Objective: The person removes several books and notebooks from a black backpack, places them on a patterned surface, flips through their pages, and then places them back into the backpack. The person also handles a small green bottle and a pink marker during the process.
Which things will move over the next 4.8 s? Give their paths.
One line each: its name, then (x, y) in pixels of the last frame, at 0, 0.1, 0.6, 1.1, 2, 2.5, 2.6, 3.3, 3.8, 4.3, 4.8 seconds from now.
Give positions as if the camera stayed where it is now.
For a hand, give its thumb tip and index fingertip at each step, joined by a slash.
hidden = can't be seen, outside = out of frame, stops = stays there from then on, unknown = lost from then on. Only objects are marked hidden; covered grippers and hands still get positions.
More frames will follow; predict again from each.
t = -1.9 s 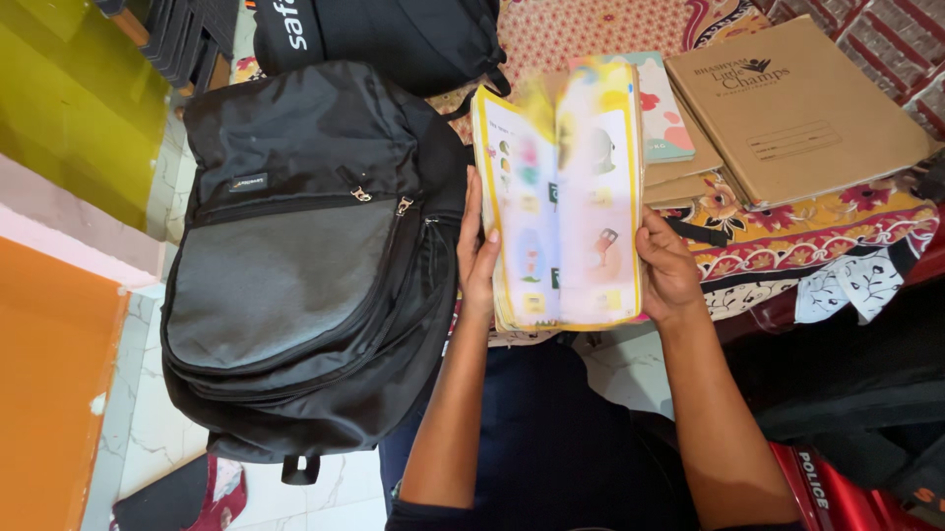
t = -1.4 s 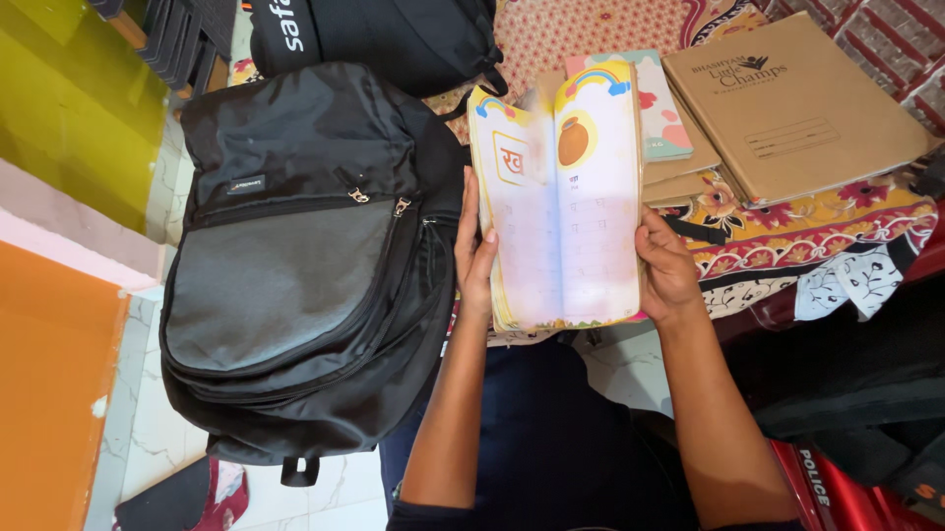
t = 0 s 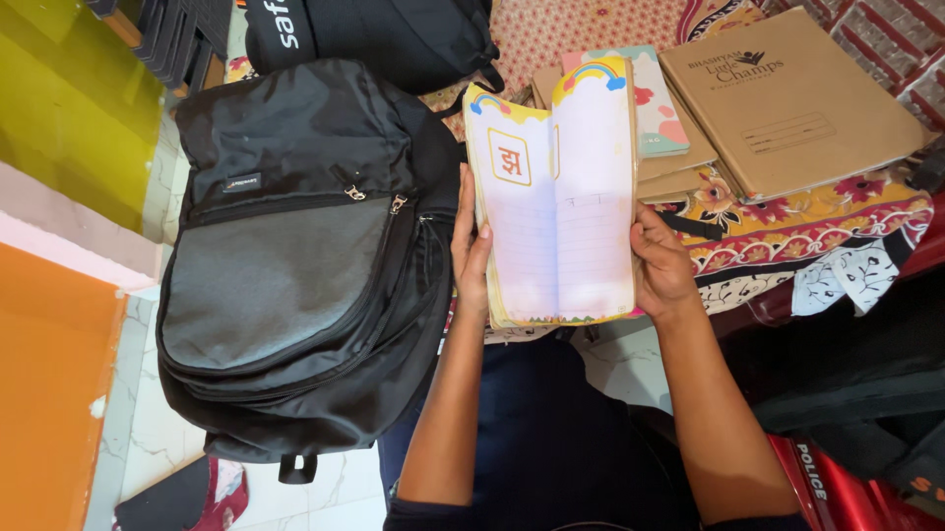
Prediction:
brown-covered workbook with pink corners: (552, 201) (553, 201) (556, 201) (548, 209) (799, 125) (882, 75) (892, 56) (884, 17) (872, 49) stops
stack of brown notebooks with School Chronicle diary: (661, 118) (661, 118) (661, 118) (661, 118) (661, 118) (661, 118) (661, 118) (661, 118) (661, 118) (637, 93) (609, 93)
left hand: (491, 225)/(470, 173) (491, 224)/(469, 173) (490, 225)/(469, 172) (482, 226)/(465, 176) (594, 206)/(570, 157) (720, 187)/(693, 152) (742, 177)/(722, 139) (761, 162)/(730, 128) (707, 141)/(689, 122) (605, 131)/(537, 113) (592, 132)/(547, 136)
right hand: (635, 223)/(608, 201) (635, 224)/(609, 201) (637, 224)/(610, 200) (605, 261)/(579, 219) (724, 240)/(752, 226) (808, 162)/(875, 139) (810, 153)/(890, 137) (816, 145)/(832, 137) (795, 137)/(800, 136) (655, 153)/(715, 121) (664, 140)/(696, 129)

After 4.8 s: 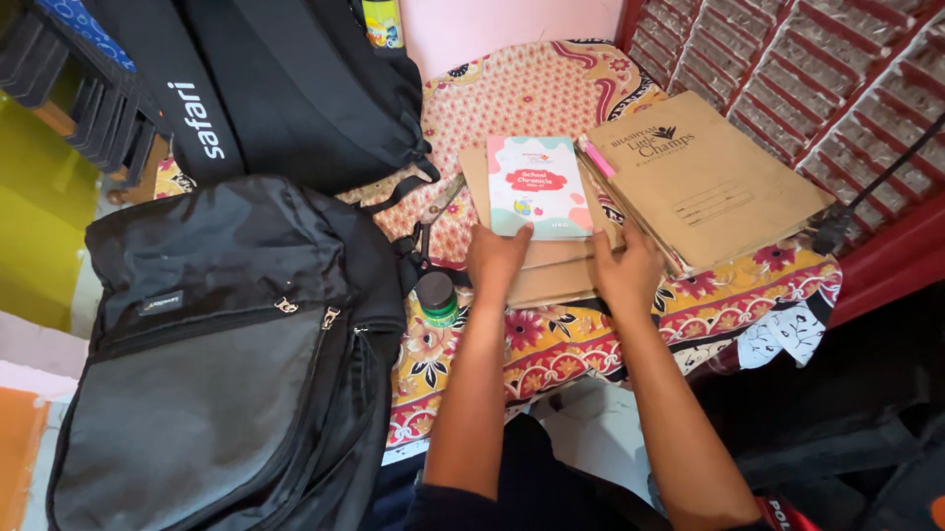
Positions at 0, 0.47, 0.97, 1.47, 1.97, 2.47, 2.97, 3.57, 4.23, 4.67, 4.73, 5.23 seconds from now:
stack of brown notebooks with School Chronicle diary: (537, 204) (550, 173) (607, 178) (581, 197) (579, 189) (594, 168) (677, 176) (713, 169) (647, 158) stops
black backpack with grey front pocket: (229, 351) (229, 351) (229, 351) (229, 351) (229, 351) (229, 351) (229, 351) (229, 351) (229, 351) (294, 334) (299, 330) (281, 325)
left hand: (530, 229)/(488, 231) (530, 229)/(495, 201) (547, 223)/(488, 180) (555, 236)/(508, 208) (551, 239)/(512, 214) (587, 236)/(545, 212) (691, 192)/(625, 195) (693, 189)/(664, 200) (603, 287)/(590, 293) (344, 474)/(287, 402) (306, 468)/(260, 407) outside
right hand: (597, 234)/(625, 222) (601, 210)/(597, 215) (602, 215)/(673, 170) (584, 239)/(644, 204) (589, 244)/(640, 209) (633, 239)/(694, 192) (737, 186)/(771, 155) (706, 203)/(712, 195) (615, 274)/(616, 270) (387, 407)/(383, 403) (370, 414)/(364, 410) (300, 425)/(282, 390)

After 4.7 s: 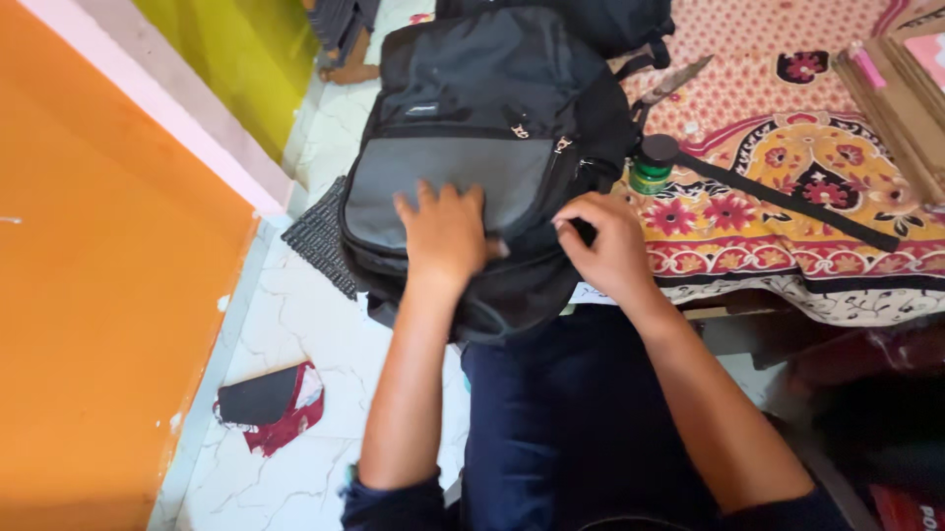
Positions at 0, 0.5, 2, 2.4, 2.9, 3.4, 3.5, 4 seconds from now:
black backpack with grey front pocket: (480, 170) (471, 155) (469, 161) (471, 171) (476, 192) (473, 197) stops
left hand: (494, 252)/(473, 192) outside (528, 342)/(516, 275) (499, 216)/(475, 200) (515, 151)/(523, 131) (520, 163)/(535, 126) (521, 163)/(530, 129) (518, 171)/(541, 136)
right hand: (563, 222)/(559, 218) (511, 207)/(506, 174) (591, 155)/(589, 157) (520, 192)/(521, 176) (543, 190)/(540, 174) (546, 159)/(545, 131) (546, 159)/(551, 127) (568, 194)/(564, 184)

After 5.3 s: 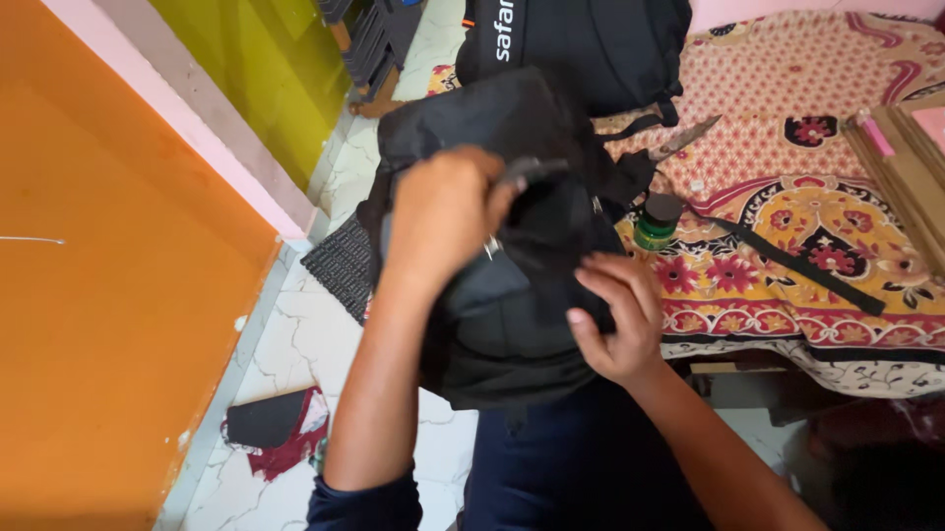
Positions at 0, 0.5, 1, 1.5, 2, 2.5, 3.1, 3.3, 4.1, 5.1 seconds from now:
black backpack with grey front pocket: (502, 236) (497, 230) (488, 220) (486, 232) (466, 230) (474, 242) (464, 241) (455, 246) (444, 241) (505, 260)
notebook with Ferris wheel cover: hidden hidden hidden (526, 243) (523, 255) (482, 264) (482, 264) (482, 264) (463, 257) (482, 212)
left hand: (514, 189)/(495, 186) (490, 210)/(473, 216) (489, 227)/(475, 216) (472, 233)/(461, 228) (489, 300)/(474, 262) (484, 269)/(471, 280) (395, 194)/(389, 189) (445, 211)/(434, 202) (401, 160)/(396, 140) (440, 156)/(442, 131)
right hand: (566, 305)/(577, 277) (528, 330)/(523, 294) (475, 232)/(472, 220) (593, 253)/(597, 262) (546, 231)/(559, 226) (491, 326)/(503, 316) (549, 373)/(557, 350) (520, 316)/(517, 257) (524, 311)/(511, 280) (501, 236)/(511, 221)

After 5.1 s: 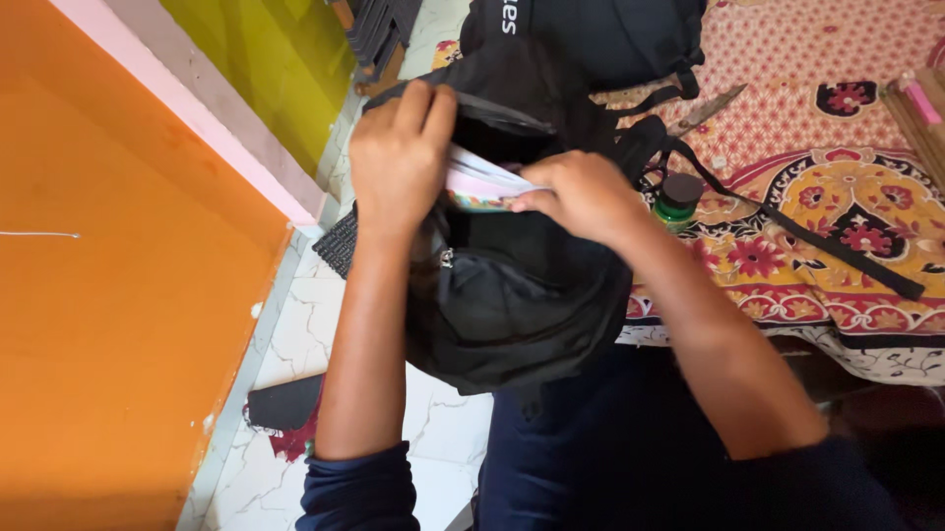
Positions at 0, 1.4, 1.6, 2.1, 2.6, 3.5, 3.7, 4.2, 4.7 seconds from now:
black backpack with grey front pocket: (517, 236) (441, 227) stops
notebook with Ferris wheel cover: (490, 183) (561, 166) (551, 157) (555, 151) (696, 252) (683, 251) (642, 264) (582, 287) (631, 282)
left hand: (442, 122)/(443, 94) (510, 170)/(528, 155) (486, 177)/(506, 160) (521, 241)/(512, 194) (534, 268)/(548, 225) (620, 219)/(558, 179) (631, 223)/(552, 163) (579, 199)/(555, 182) (671, 251)/(658, 172)
right hand: (510, 209)/(520, 193) (584, 315)/(574, 260) (632, 231)/(683, 169) (645, 231)/(679, 179) (845, 196)/(856, 158) (759, 268)/(757, 245) (685, 312)/(688, 278) (675, 282)/(667, 243) (713, 275)/(708, 236)

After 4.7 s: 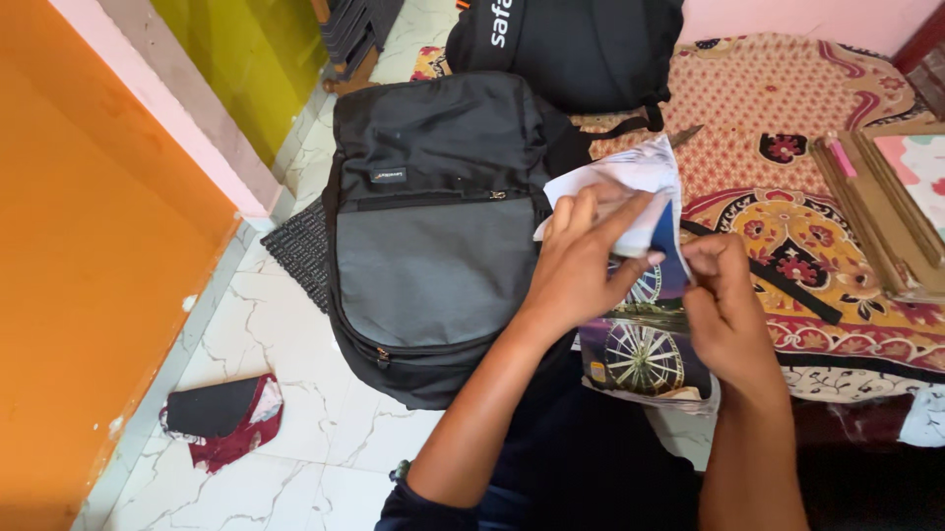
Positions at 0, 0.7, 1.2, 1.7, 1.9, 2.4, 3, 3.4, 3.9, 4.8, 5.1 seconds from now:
notebook with Ferris wheel cover: (638, 280) (644, 283) (611, 284) (582, 269) (575, 263) (540, 252) (546, 270) (537, 260) (536, 249) (551, 255) (513, 223)
left hand: (656, 263)/(647, 190) (609, 227)/(628, 178) (578, 164)/(561, 130) (562, 175)/(547, 151) (551, 182)/(542, 136) (478, 187)/(476, 158) (472, 269)/(455, 224) (456, 245)/(416, 215) (494, 251)/(503, 238) (446, 261)/(479, 249) (384, 203)/(408, 222)
right hand: (689, 288)/(686, 252) (675, 289)/(670, 257) (628, 292)/(618, 250) (596, 291)/(586, 250) (597, 292)/(581, 253) (512, 313)/(509, 269) (482, 313)/(485, 284) (488, 312)/(489, 270) (564, 251)/(547, 219) (635, 224)/(630, 184) (650, 214)/(646, 189)

